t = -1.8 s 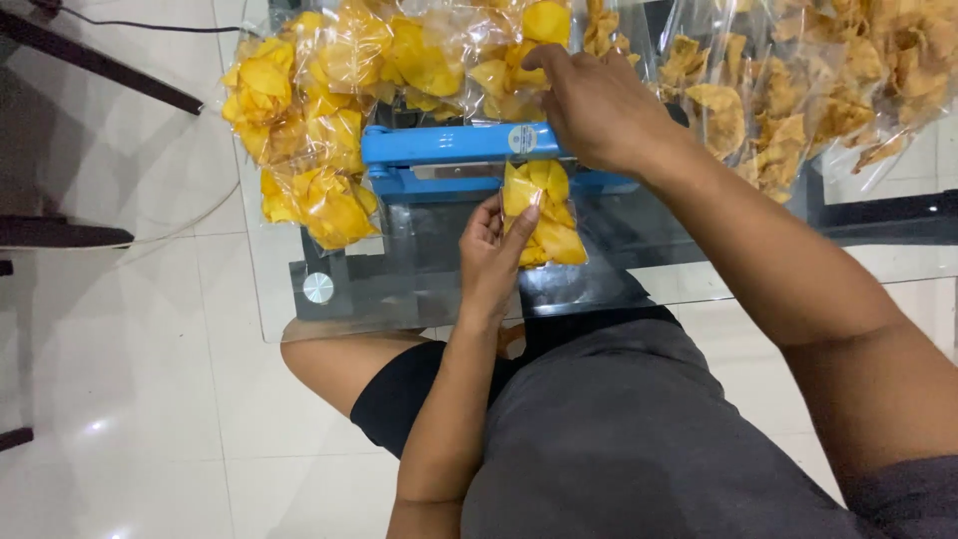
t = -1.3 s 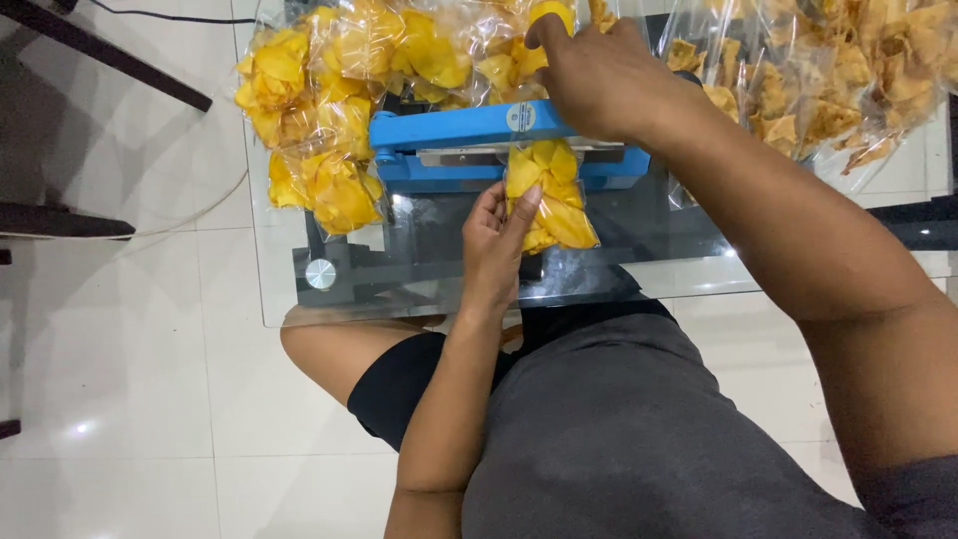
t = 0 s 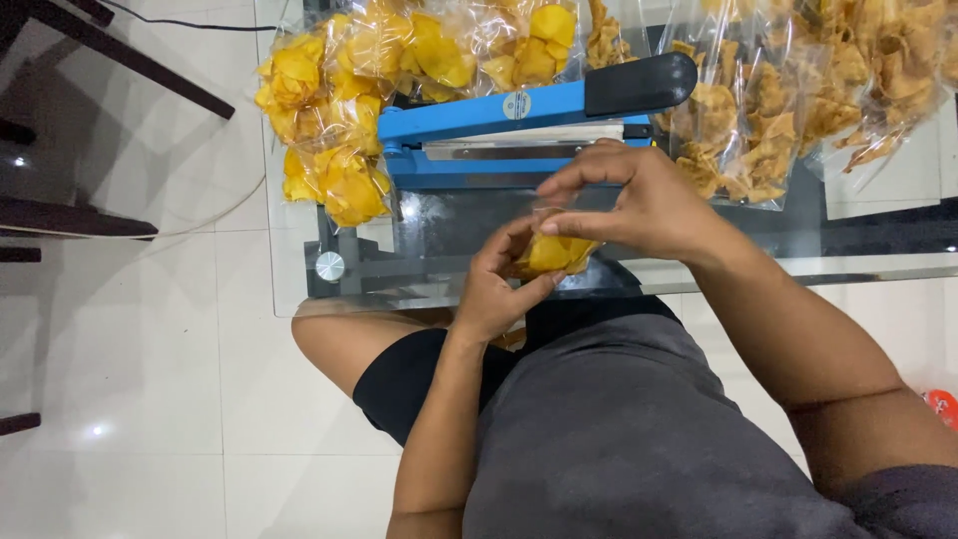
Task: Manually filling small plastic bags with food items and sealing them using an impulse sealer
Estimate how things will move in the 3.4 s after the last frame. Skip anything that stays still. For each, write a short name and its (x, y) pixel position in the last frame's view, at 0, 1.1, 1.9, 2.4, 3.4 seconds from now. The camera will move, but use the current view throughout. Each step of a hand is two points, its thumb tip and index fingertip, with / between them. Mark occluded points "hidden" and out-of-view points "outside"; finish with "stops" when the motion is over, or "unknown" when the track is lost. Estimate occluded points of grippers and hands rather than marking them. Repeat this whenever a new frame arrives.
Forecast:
small bag of yellow chips: (554, 247) (554, 229) (554, 223) stops
left hand: (567, 275)/(543, 214) (557, 264)/(532, 205) (538, 193)/(537, 186) (541, 189)/(539, 184) (524, 177)/(547, 177)
right hand: (548, 227)/(547, 196) (563, 206)/(554, 159) (572, 193)/(575, 189) (594, 160)/(577, 167) (575, 166)/(566, 180)

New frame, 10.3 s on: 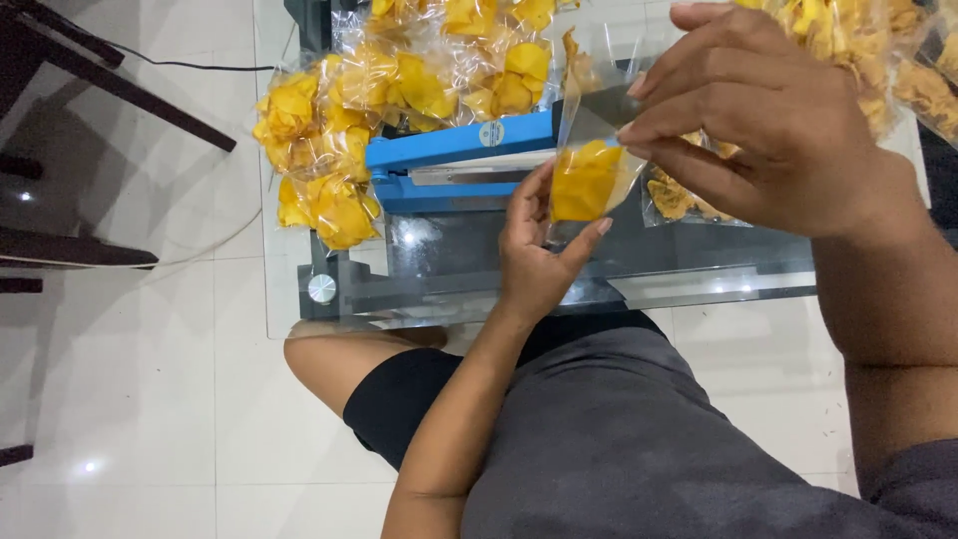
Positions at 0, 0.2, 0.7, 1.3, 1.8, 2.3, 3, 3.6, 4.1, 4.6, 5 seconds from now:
small bag of yellow chips: (590, 172) (566, 176) (563, 200) (551, 203) (548, 216) (545, 223) (538, 245) stops
left hand: (603, 224)/(553, 162) (602, 224)/(547, 164) (578, 227)/(556, 173) (513, 208)/(506, 168) (500, 197)/(503, 187) (507, 198)/(506, 189) (499, 221)/(498, 222) (512, 217)/(502, 207) (505, 209)/(495, 205) (498, 202)/(487, 200) (495, 203)/(494, 207)
right hand: (633, 155)/(630, 138) (615, 173)/(607, 159) (646, 139)/(645, 116) (588, 173)/(587, 170) (591, 171)/(588, 180) (582, 186)/(586, 192) (572, 205)/(585, 200) (555, 214)/(556, 201) (563, 205)/(578, 211) (567, 197)/(552, 187) (564, 195)/(555, 184)

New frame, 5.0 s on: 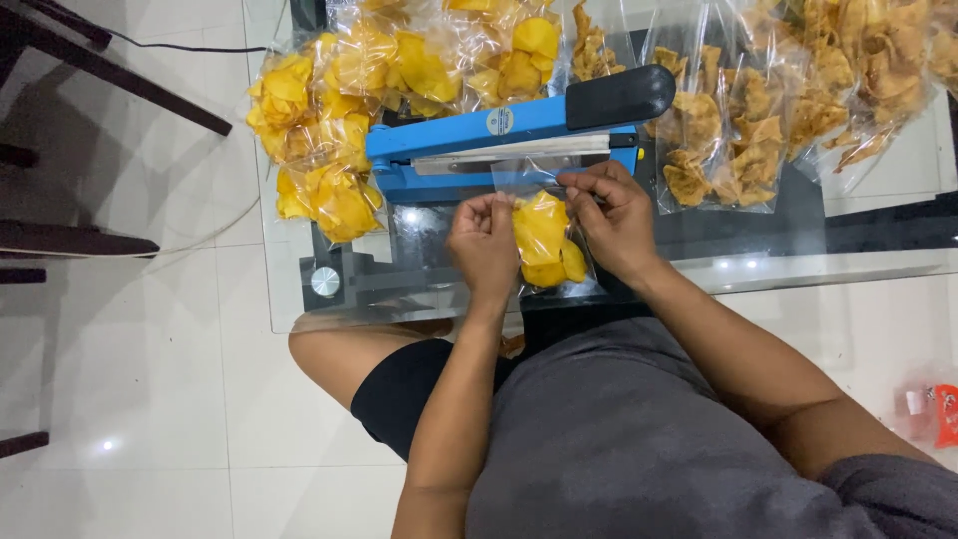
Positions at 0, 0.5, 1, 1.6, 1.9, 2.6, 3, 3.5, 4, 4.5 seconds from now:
small bag of yellow chips: (546, 235) (535, 220) (528, 210) stops
left hand: (503, 197)/(502, 200) (496, 177)/(497, 181) (488, 169)/(485, 165) (544, 229)/(505, 178) (542, 229)/(503, 178) (536, 227)/(506, 180) (537, 225)/(505, 181) (538, 225)/(505, 183) (535, 223)/(502, 182) (504, 214)/(487, 192)
right hand: (575, 187)/(566, 176) (567, 171)/(561, 157) (563, 164)/(557, 148) (558, 162)/(553, 147) (556, 163)/(552, 146) (640, 129)/(647, 156) (555, 60)/(568, 46) (552, 68)/(572, 62) (555, 95)/(543, 74) (545, 108)/(541, 79)

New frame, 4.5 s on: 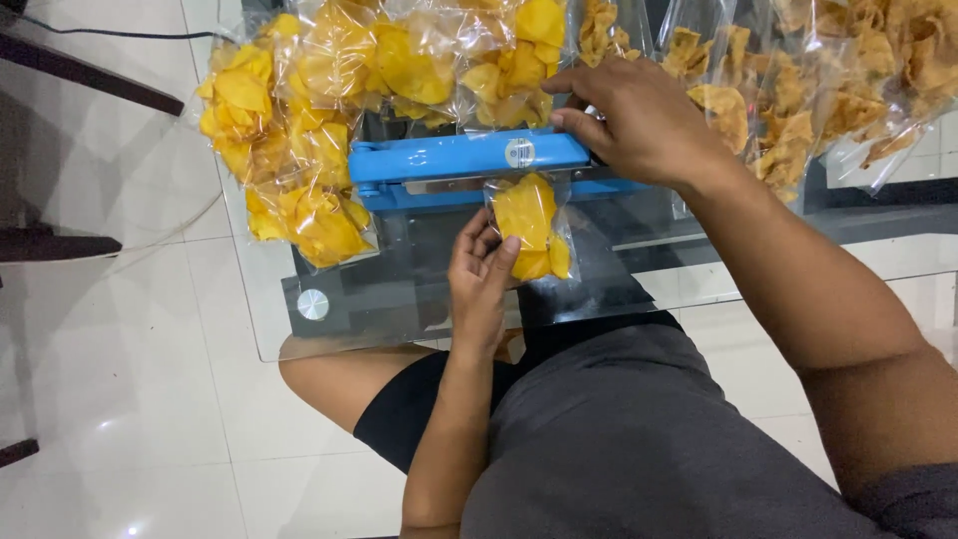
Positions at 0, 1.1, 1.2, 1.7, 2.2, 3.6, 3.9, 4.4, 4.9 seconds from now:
small bag of yellow chips: (530, 226) (534, 225) (535, 226) (541, 224) (542, 237) (583, 298) (595, 304) (600, 303) (585, 299)
left hand: (511, 244)/(487, 208) (506, 224)/(516, 213) (506, 224)/(515, 204) (504, 227)/(521, 209) (515, 246)/(525, 221) (558, 272)/(553, 253) (582, 287)/(568, 255) (553, 276)/(547, 260) (581, 307)/(547, 246)
right hand: (555, 121)/(548, 83) (539, 150)/(568, 142) (536, 150)/(581, 148) (532, 136)/(575, 130) (531, 127)/(545, 105) (582, 259)/(577, 242) (587, 269)/(586, 252) (611, 255)/(607, 243) (602, 245)/(600, 236)

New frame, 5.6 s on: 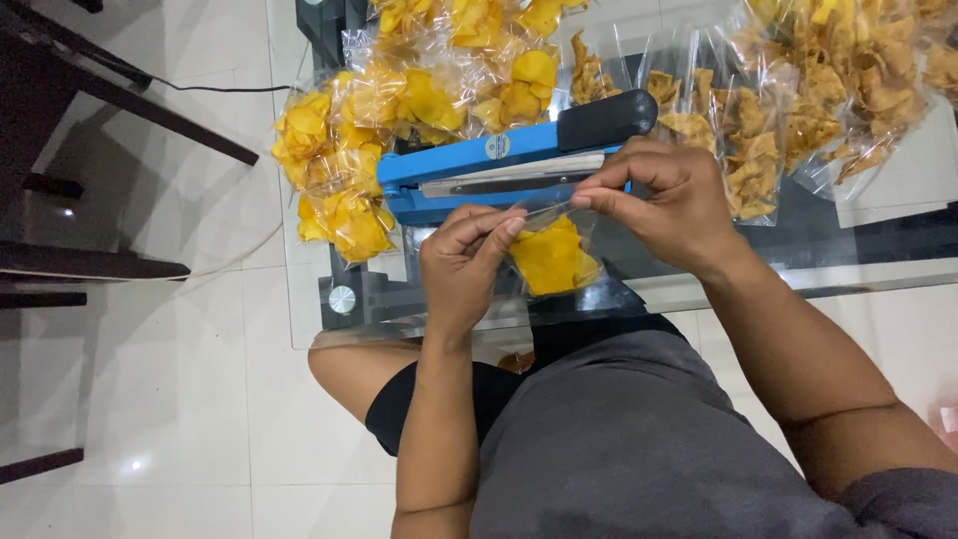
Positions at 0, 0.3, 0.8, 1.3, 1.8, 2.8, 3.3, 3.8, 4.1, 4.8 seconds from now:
blue impulse sealer: (504, 169) (504, 169) (504, 169) (504, 169) (504, 169) (523, 176) (562, 156) (529, 167) (504, 171) (498, 168)
small bag of yellow chips: (552, 253) (572, 252) (728, 14) (668, 18) (626, 22) stops
small bag of yellow chips: (350, 225) (350, 225) (350, 225) (350, 225) (350, 225) (371, 212) (364, 217) (349, 216) (344, 207) (336, 218)
left hand: (522, 222)/(518, 211) (533, 223)/(529, 215) (446, 213)/(441, 188) (456, 209)/(428, 174) (394, 197)/(373, 172) (364, 222)/(366, 209) (398, 223)/(396, 208) (385, 225)/(375, 208) (379, 239)/(357, 207) (397, 236)/(354, 220)
right hand: (574, 197)/(578, 189) (599, 186)/(600, 178) outside (652, 10)/(637, 25) (577, 47)/(554, 23) (622, 206)/(632, 103) (698, 164)/(715, 64) (649, 168)/(663, 88) (635, 173)/(639, 103) (679, 115)/(697, 57)

